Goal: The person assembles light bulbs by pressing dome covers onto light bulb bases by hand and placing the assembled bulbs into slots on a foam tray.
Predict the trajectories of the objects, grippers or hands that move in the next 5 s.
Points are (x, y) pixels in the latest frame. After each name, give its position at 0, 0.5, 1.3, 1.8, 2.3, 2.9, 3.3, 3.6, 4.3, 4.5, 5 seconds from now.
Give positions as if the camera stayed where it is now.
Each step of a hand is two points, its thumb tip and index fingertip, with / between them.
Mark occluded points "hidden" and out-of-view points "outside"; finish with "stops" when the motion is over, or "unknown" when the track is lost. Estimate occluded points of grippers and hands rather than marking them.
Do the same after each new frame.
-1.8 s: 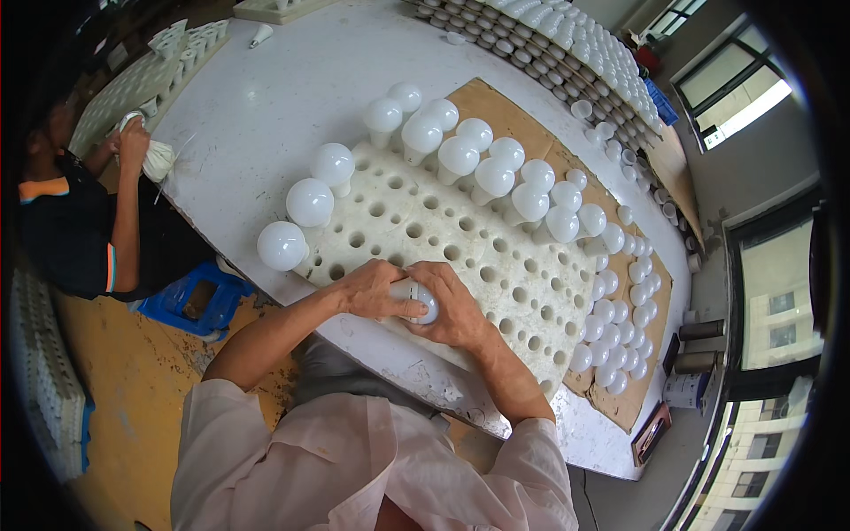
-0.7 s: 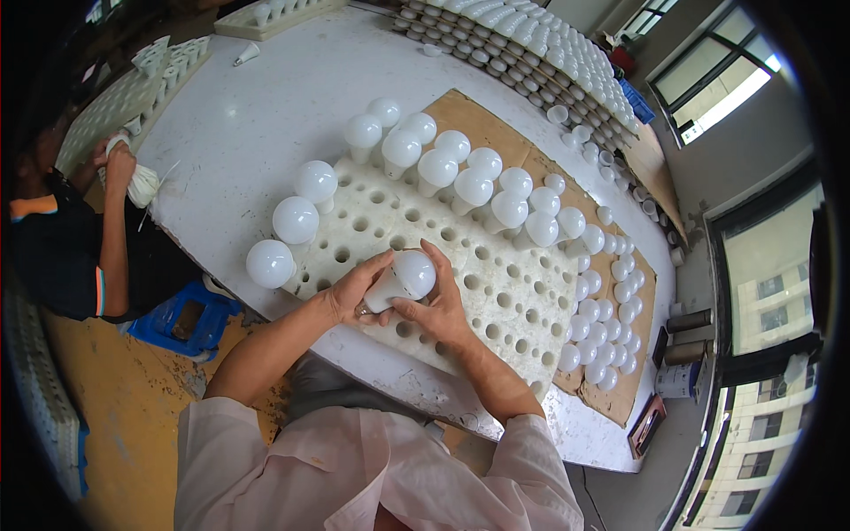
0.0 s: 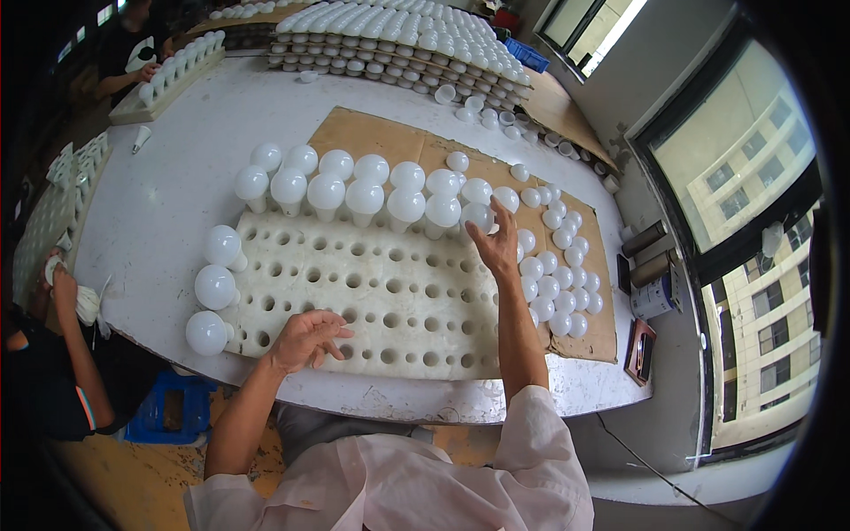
white dome cover: (549, 287) (539, 281) (471, 246) (400, 270) stops
left hand: (334, 325)/(342, 327) (328, 330)/(336, 328) (346, 330)/(350, 326) (347, 330)/(352, 325) (351, 332)/(353, 325) (353, 337)/(354, 327) (350, 337)/(352, 327) (351, 337)/(353, 327) (349, 341)/(351, 330) (353, 345)/(353, 331) (273, 391)/(270, 364)
right hand: (472, 226)/(495, 198) (520, 302)/(531, 286) (476, 259)/(488, 219) (402, 289)/(406, 241) (400, 288)/(405, 242) (404, 289)/(405, 244) stops

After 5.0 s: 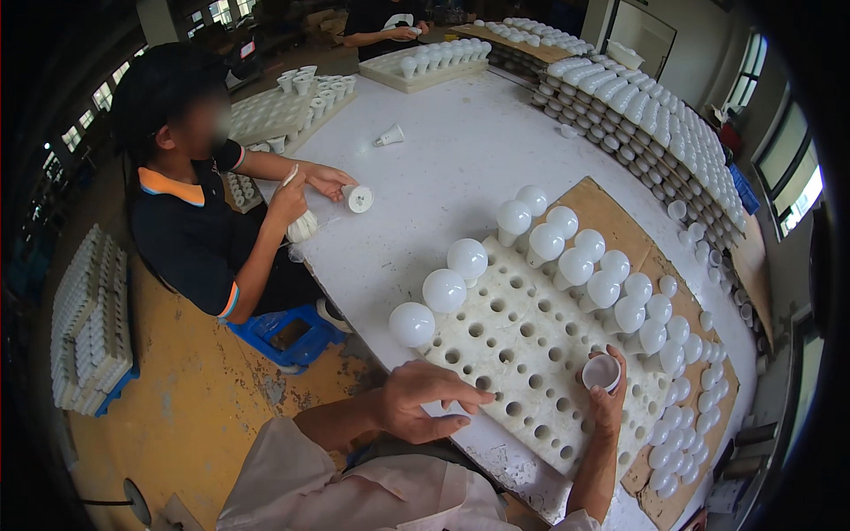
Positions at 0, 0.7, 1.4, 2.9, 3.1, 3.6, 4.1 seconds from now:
white dome cover: (600, 373) (602, 373) (597, 374) (555, 403) (553, 406) (554, 420) (568, 391)
white LED bulb base: (357, 198) (437, 210) (361, 230) (536, 394) (537, 395) (537, 407) (542, 392)
left hand: (463, 418)/(479, 397) (419, 219)/(440, 199) (369, 249)/(379, 225) (525, 419)/(522, 396) (527, 422)/(521, 395) (535, 428)/(524, 403) (556, 386)/(542, 398)
right hand: (594, 388)/(607, 348) (595, 388)/(609, 351) (575, 395)/(600, 350) (525, 421)/(547, 372) (523, 419)/(545, 373) (531, 420)/(540, 404) (533, 408)/(569, 362)

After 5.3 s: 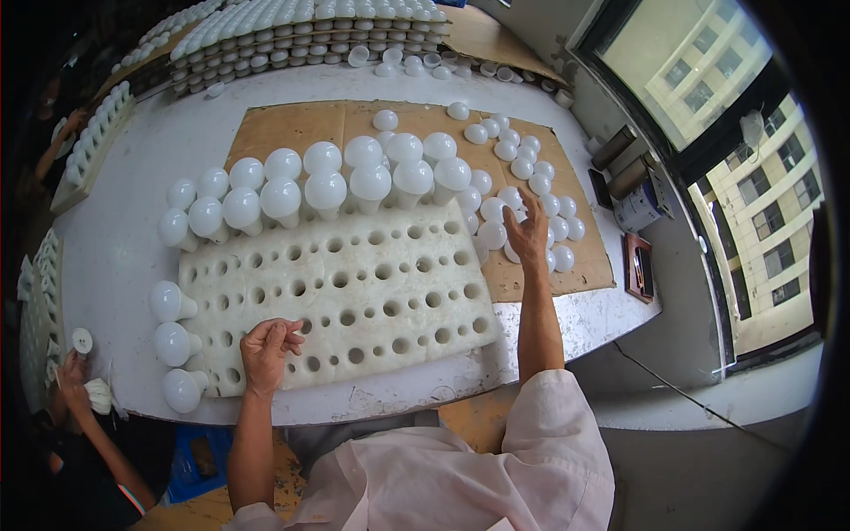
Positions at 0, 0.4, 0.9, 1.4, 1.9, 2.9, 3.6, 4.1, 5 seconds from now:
white dome cover: hidden (547, 258) (522, 236) (366, 253) (351, 313) (347, 340) (348, 347) (353, 248) (202, 294)
white LED bulb base: (81, 341) (81, 341) (175, 298) (103, 358) (305, 344) (319, 349) (323, 350) (330, 268) (257, 290)
left hand: (278, 325)/(290, 325) (284, 356)/(289, 342) (180, 311)/(171, 286) (128, 362)/(122, 346) (335, 368)/(326, 335) (344, 373)/(329, 345) (348, 376)/(331, 351) (332, 347)/(328, 327) (318, 353)/(316, 339)
right hand: (505, 212)/(520, 189) (539, 264)/(554, 244) (519, 242)/(531, 210) (362, 285)/(363, 221) (355, 344)/(334, 288) (345, 367)/(313, 326) (338, 366)/(318, 341) (341, 278)/(346, 222) (422, 236)/(427, 206)

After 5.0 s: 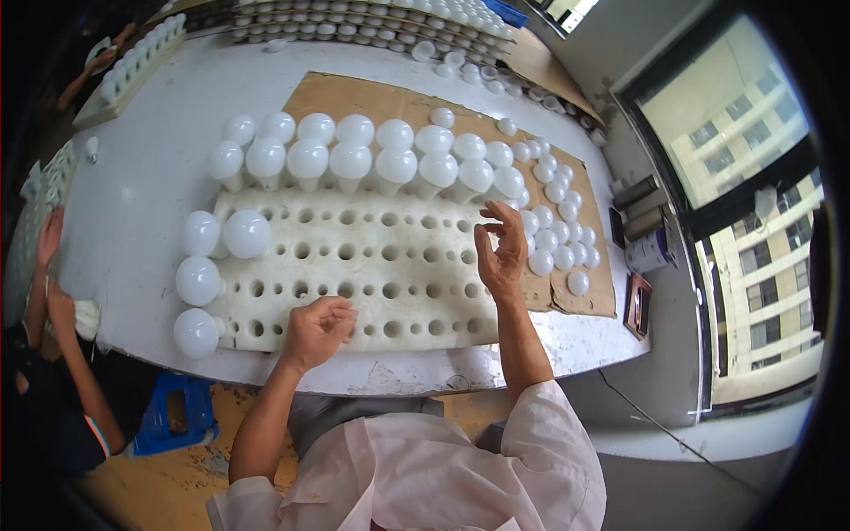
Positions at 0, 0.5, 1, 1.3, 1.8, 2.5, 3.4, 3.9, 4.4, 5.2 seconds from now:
white LED bulb base: (315, 243) (270, 247) hidden hidden hidden hidden hidden hidden hidden hidden
white dome cover: (578, 283) (583, 284) (547, 285) (559, 292) (506, 235) (387, 245) stops
white LED bulb base: hidden hidden hidden (31, 296) (31, 296) (31, 296) (31, 296) (31, 296) (31, 296) (143, 261)
left hand: (355, 321)/(354, 307) (352, 321)/(352, 307) (354, 318)/(353, 305) (363, 314)/(361, 300) (371, 308)/(365, 297) (371, 309)/(365, 299) (370, 316)/(365, 304) (347, 350)/(346, 337) (255, 377)/(241, 360) (161, 266)/(147, 253)
right hand: (482, 231)/(495, 205) (563, 274)/(584, 263) (533, 285)/(553, 264) (554, 285)/(569, 278) (519, 235)/(511, 199) (388, 261)/(395, 205) (386, 265)/(388, 216) (387, 267)/(388, 216) (388, 266)/(388, 216) (384, 282)/(385, 220)

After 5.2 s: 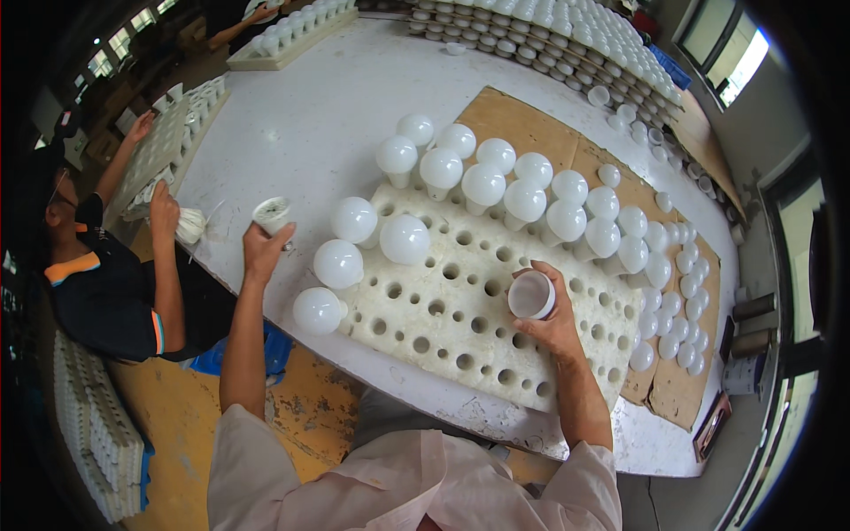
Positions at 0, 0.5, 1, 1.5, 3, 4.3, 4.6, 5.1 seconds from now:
white dome cover: (531, 295) (514, 323) (506, 334) (490, 346) (490, 333) (390, 284) stops
white LED bulb base: (274, 218) (460, 352) (465, 350) (468, 355) (466, 364) hidden hidden hidden
white dome cover: hidden hidden hidden hidden (641, 373) (653, 356) (652, 352) (629, 296)
left hand: (293, 230)/(281, 212) (461, 372)/(462, 334) (466, 370)/(467, 339) (466, 374)/(458, 344) (475, 341)/(488, 331) (447, 341)/(447, 328) (447, 342)/(444, 333) (460, 336)/(456, 325)
right hand: (512, 328)/(531, 266) (497, 354)/(507, 291) (489, 369)/(492, 304) (475, 372)/(475, 316) (480, 365)/(494, 298) (642, 355)/(659, 338) (645, 352)/(667, 341) (617, 295)/(633, 265)

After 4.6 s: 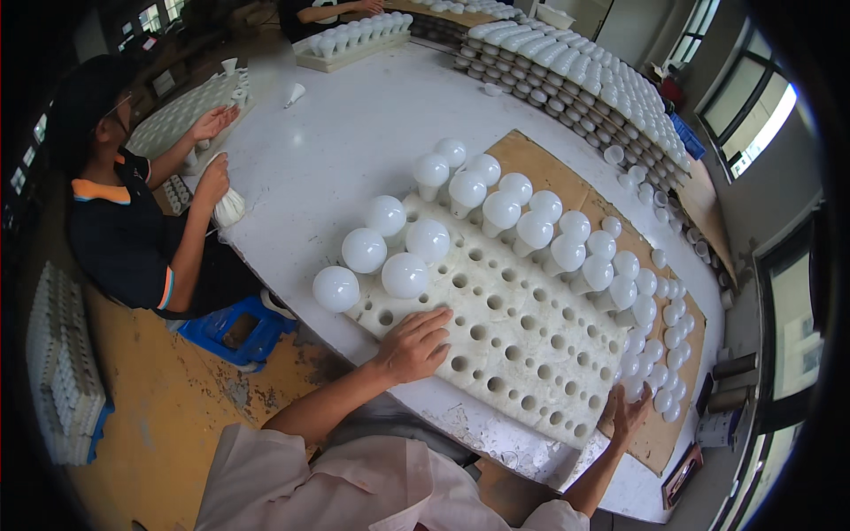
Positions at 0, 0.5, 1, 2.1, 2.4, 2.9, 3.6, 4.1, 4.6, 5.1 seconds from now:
white dome cover: (631, 389) (616, 328) (555, 311) (557, 318) (559, 317) (566, 320) (567, 318) (553, 315) (552, 314) (560, 313)
white LED bulb base: hidden (202, 146) (202, 146) (202, 146) (202, 146) (202, 146) (202, 146) (202, 146) (202, 146) (322, 194)
left hand: (444, 345)/(443, 335) (456, 341)/(455, 330) (457, 338)/(455, 330) (428, 341)/(433, 332) (427, 340)/(432, 334) (420, 334)/(425, 329) (430, 337)/(436, 331) (434, 345)/(438, 339) (329, 219)/(343, 192) (322, 215)/(319, 199)
right hand: (624, 389)/(647, 381) (605, 327)/(623, 302) (540, 316)/(562, 284) (520, 331)/(546, 292) (522, 329)/(546, 291) (521, 327)/(548, 285) (523, 330)/(553, 289) (522, 335)/(549, 291) (528, 336)/(554, 293) (534, 337)/(562, 292)

